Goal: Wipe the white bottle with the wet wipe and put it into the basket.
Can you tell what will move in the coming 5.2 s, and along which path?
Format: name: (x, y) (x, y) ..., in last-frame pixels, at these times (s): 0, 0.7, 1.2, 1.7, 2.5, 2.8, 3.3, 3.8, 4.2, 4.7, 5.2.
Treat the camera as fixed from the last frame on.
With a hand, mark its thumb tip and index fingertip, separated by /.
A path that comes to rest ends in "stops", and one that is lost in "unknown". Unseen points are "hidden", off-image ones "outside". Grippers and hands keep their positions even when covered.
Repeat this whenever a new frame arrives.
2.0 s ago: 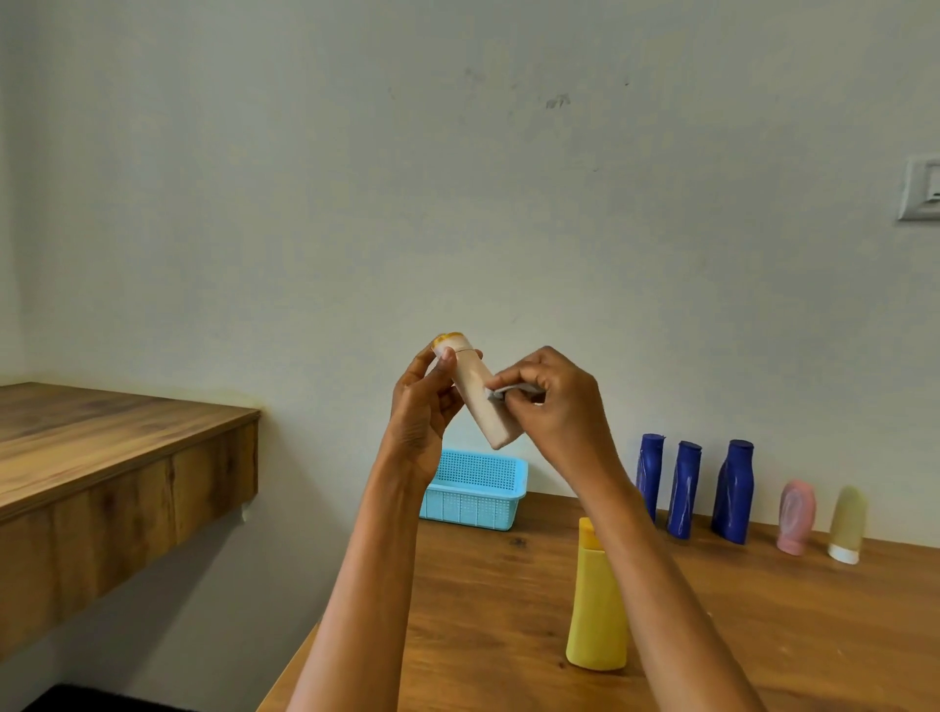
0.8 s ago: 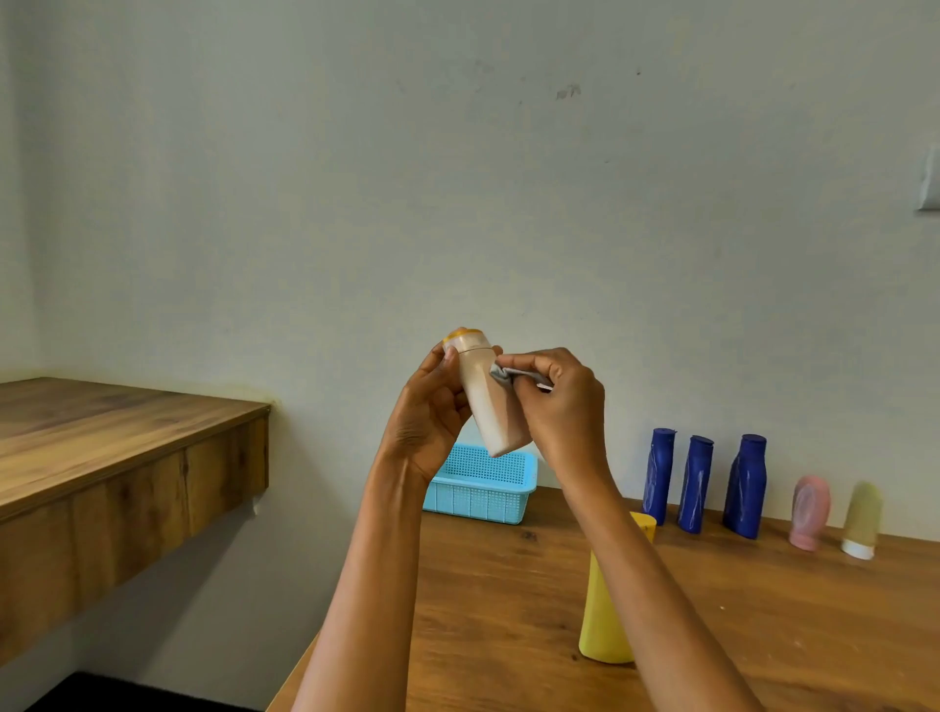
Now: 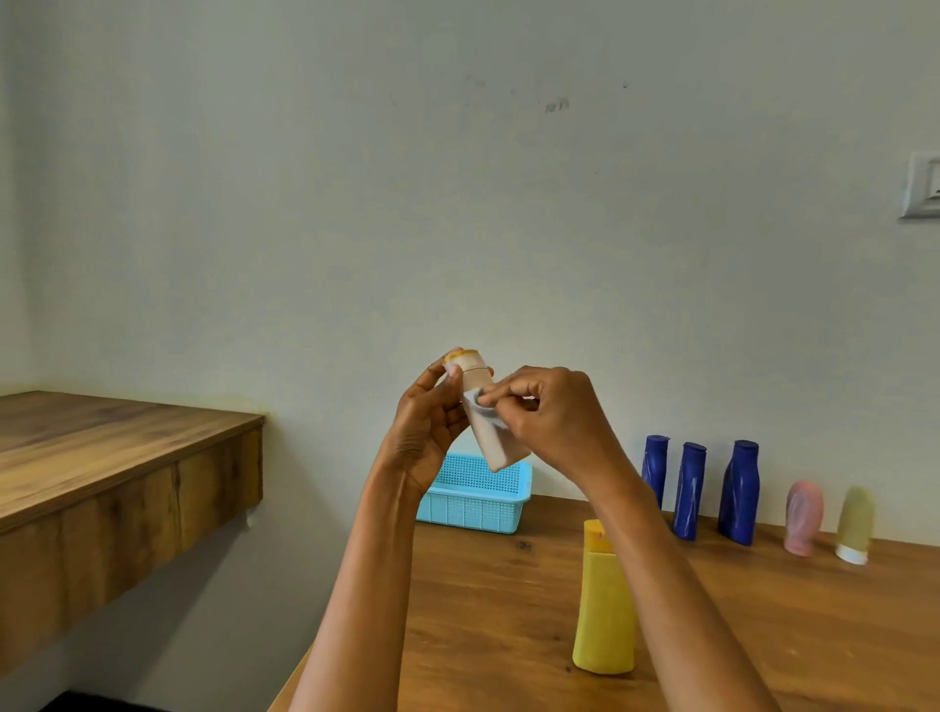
white bottle: (486, 411) (503, 413) (496, 406) (482, 389) (459, 388) (470, 400) (466, 417) (467, 427) (493, 425) (505, 423) (509, 414)
wet wipe: (489, 405) (513, 373) (527, 380) (531, 428) (512, 402) (496, 397) (470, 390) (495, 414) (520, 399) (533, 389) (522, 373)
left hand: (465, 372)/(478, 359) (484, 371)/(488, 349) (463, 371)/(476, 346) (452, 360)/(458, 341) (456, 359)/(425, 337) (469, 357)/(438, 342) (463, 370)/(435, 365) (470, 372)/(442, 373) (477, 372)/(482, 364) (498, 384)/(488, 383) (489, 379)/(490, 371)
right hand: (490, 392)/(480, 387) (520, 373)/(516, 350) (544, 361)/(522, 344) (524, 385)/(505, 383) (525, 397)/(509, 382) (491, 400)/(477, 369) (480, 406)/(466, 372) (469, 419)/(470, 391) (489, 398)/(509, 374) (514, 387)/(525, 361) (515, 375)/(513, 348)

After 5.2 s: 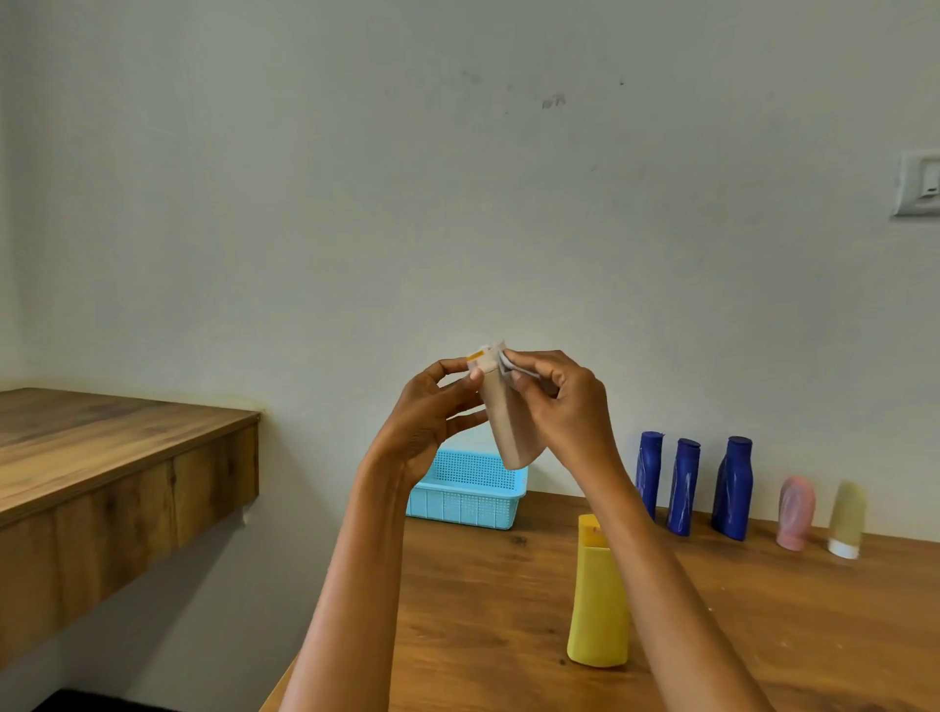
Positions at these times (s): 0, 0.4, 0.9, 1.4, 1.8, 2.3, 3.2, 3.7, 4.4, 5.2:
white bottle: (504, 410) (497, 415) (481, 410) (491, 417) (490, 417) (474, 406) (454, 397) (428, 418) (408, 443) (420, 461)
wet wipe: (517, 368) (515, 372) (486, 378) (501, 390) (497, 384) (479, 378) (478, 410) (491, 414) (466, 418) (458, 450)
left hand: (484, 375)/(485, 367) (480, 375)/(496, 374) (474, 363)/(495, 374) (484, 371)/(505, 377) (479, 371)/(499, 375) (460, 358)/(481, 366) (444, 352)/(454, 366) (431, 383)/(383, 373) (423, 417)/(401, 397) (418, 454)/(421, 449)
right hand: (511, 371)/(509, 344) (506, 369)/(500, 343) (487, 381)/(482, 360) (494, 372)/(497, 369) (475, 385)/(491, 353) (472, 378)/(483, 375) (467, 397)/(473, 398) (498, 396)/(494, 395) (474, 401)/(461, 413) (463, 432)/(454, 447)

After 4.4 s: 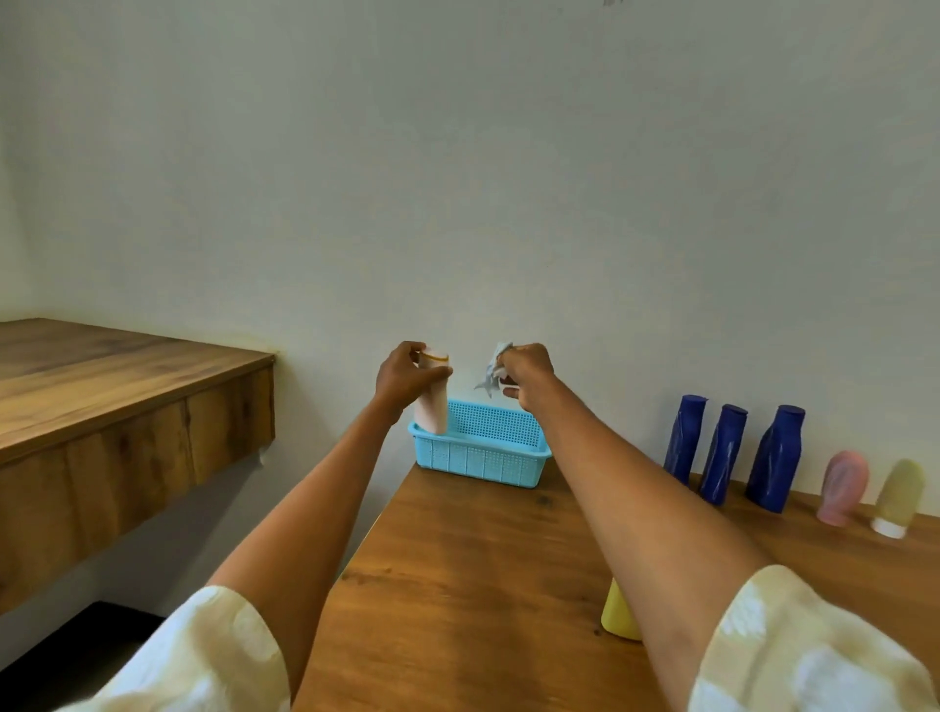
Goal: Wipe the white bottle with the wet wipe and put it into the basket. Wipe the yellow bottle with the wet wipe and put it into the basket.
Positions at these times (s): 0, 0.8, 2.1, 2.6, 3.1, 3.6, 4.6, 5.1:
white bottle: (432, 395) (444, 414) stops
wet wipe: (495, 371) (483, 404) (595, 370) (711, 500) (676, 526) (666, 507) (601, 432) (581, 424)
yellow bottle: (618, 611) (618, 611) (618, 611) (623, 547) (623, 549) (617, 543) (588, 476) (575, 461)
left hand: (449, 367)/(425, 346) (441, 406)/(444, 401) (582, 429)/(576, 412) (684, 511)/(661, 479) (668, 521)/(664, 492) (658, 510)/(666, 483) (601, 434)/(589, 414) (580, 416)/(570, 397)
right hand: (505, 353)/(491, 365) (489, 385)/(480, 401) (614, 354)/(603, 357) (734, 484)/(720, 473) (673, 485)/(670, 482) (655, 472)/(655, 467) (606, 437)/(604, 415) (584, 431)/(579, 413)

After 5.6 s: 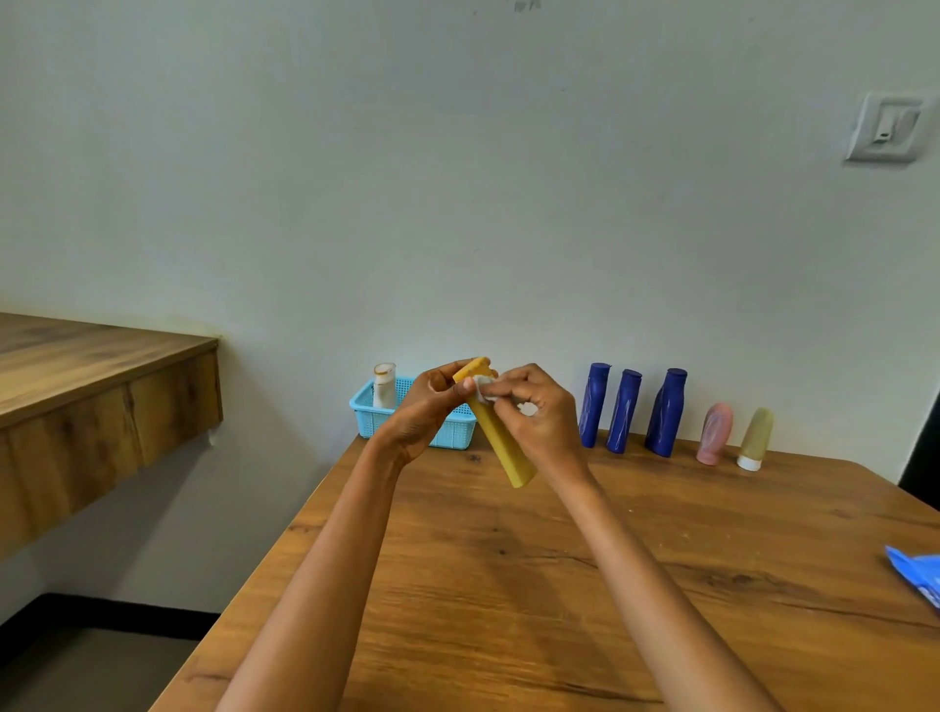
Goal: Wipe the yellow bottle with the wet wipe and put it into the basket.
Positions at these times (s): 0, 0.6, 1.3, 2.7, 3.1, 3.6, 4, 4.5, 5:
wet wipe: (486, 389) (508, 413) (511, 448) (504, 472) (485, 395) (520, 437) (528, 455) (504, 403) (512, 441)
yellow bottle: (496, 426) (496, 425) (484, 415) (477, 427) (493, 442) (493, 434) (495, 431) (493, 443) (489, 455)
left hand: (488, 383)/(488, 368) (484, 385)/(485, 368) (471, 375)/(471, 365) (464, 386)/(467, 382) (484, 402)/(486, 394) (475, 404)/(476, 380) (482, 400)/(477, 376) (490, 409)/(490, 393) (483, 418)/(486, 408)
right hand: (486, 392)/(481, 382) (512, 411)/(509, 401) (515, 451)/(510, 437) (513, 480)/(505, 480) (494, 406)/(485, 382) (528, 445)/(519, 427) (531, 468)/(526, 450) (510, 401)/(503, 383) (515, 431)/(509, 420)

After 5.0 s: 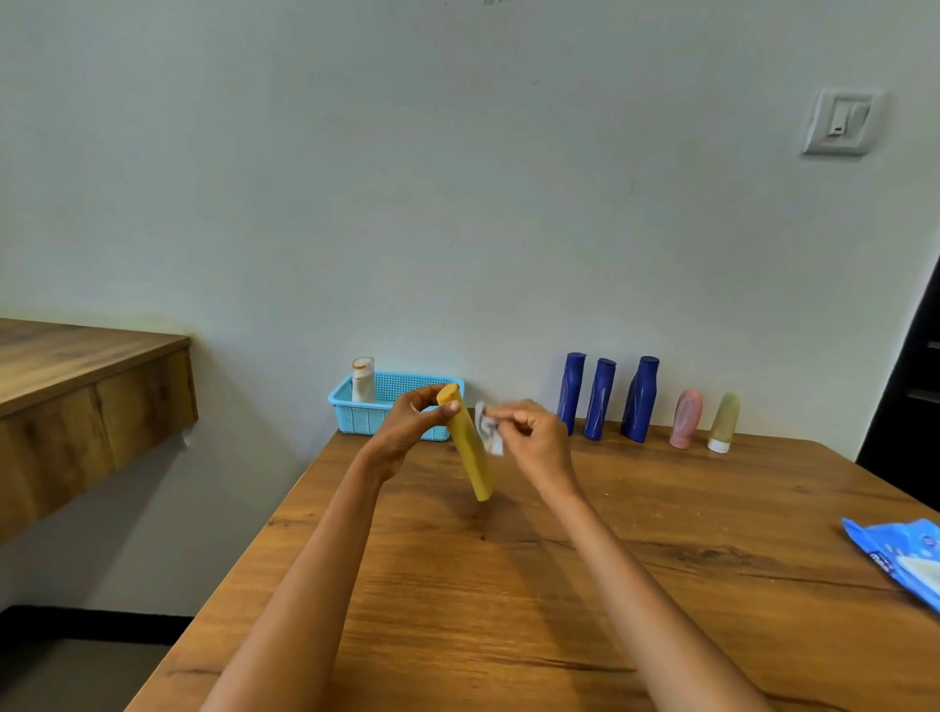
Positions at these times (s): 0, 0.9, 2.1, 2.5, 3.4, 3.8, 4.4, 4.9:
wet wipe: (489, 429) (467, 415) (505, 435) (519, 403) (518, 405) (492, 392) (475, 395) (504, 394)
yellow bottle: (467, 443) (463, 430) (472, 442) (476, 443) (474, 442) (476, 448) (483, 453) (487, 450)
left hand: (460, 407)/(464, 398) (457, 386)/(459, 378) (494, 404)/(466, 388) (505, 401)/(467, 369) (471, 394)/(473, 385) (485, 409)/(476, 394) (493, 405)/(478, 399) (494, 412)/(487, 395)
right hand: (492, 419)/(486, 409) (469, 438)/(466, 404) (518, 431)/(508, 419) (519, 404)/(520, 389) (523, 407)/(525, 389) (502, 387)/(494, 372) (491, 395)/(475, 382) (506, 401)/(505, 381)

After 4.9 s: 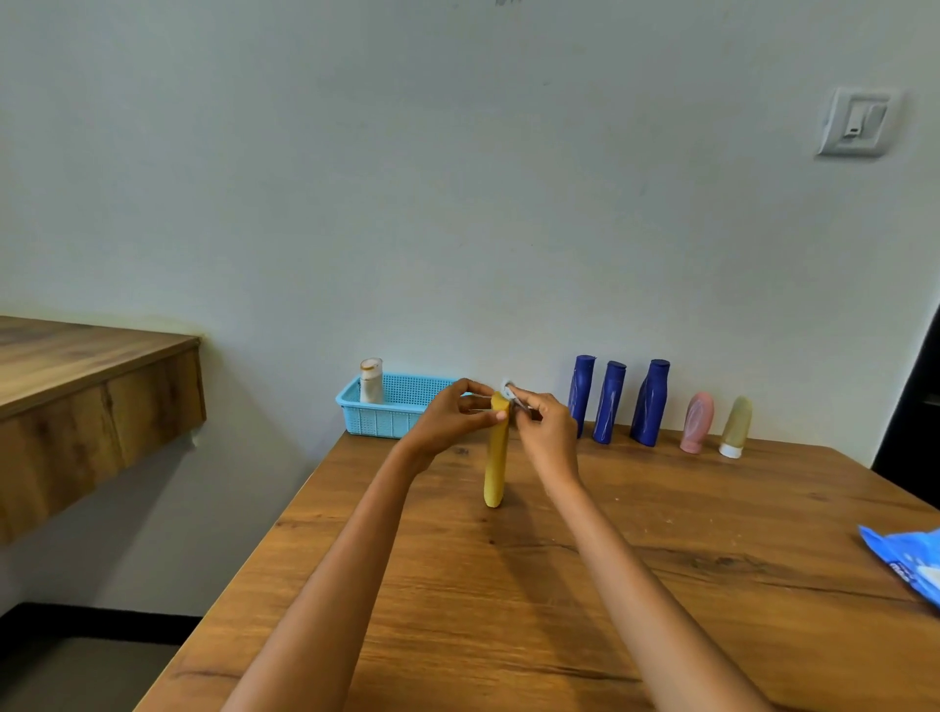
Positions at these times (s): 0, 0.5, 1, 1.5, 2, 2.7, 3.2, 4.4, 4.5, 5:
wet wipe: (514, 396) (506, 407) (504, 353) (491, 335) (473, 347) (474, 362) (476, 327) (468, 338) (464, 350) (467, 396)
yellow bottle: (496, 452) (490, 449) (501, 400) (493, 388) (482, 379) (475, 368) (464, 366) (476, 381) (471, 373) (447, 357)
left hand: (504, 414)/(496, 397) (494, 411)/(487, 385) (481, 354)/(486, 339) (482, 332)/(479, 317) (464, 324)/(458, 314) (450, 317)/(449, 308) (443, 318)/(454, 307) (458, 330)/(454, 302) (447, 322)/(445, 300) (421, 319)/(417, 304)
right hand: (516, 403)/(515, 383) (506, 406)/(501, 392) (505, 359)/(504, 346) (498, 346)/(492, 325) (479, 358)/(468, 340) (485, 361)/(470, 362) (464, 364)/(463, 320) (476, 347)/(472, 315) (473, 357)/(463, 333) (460, 392)/(464, 373)

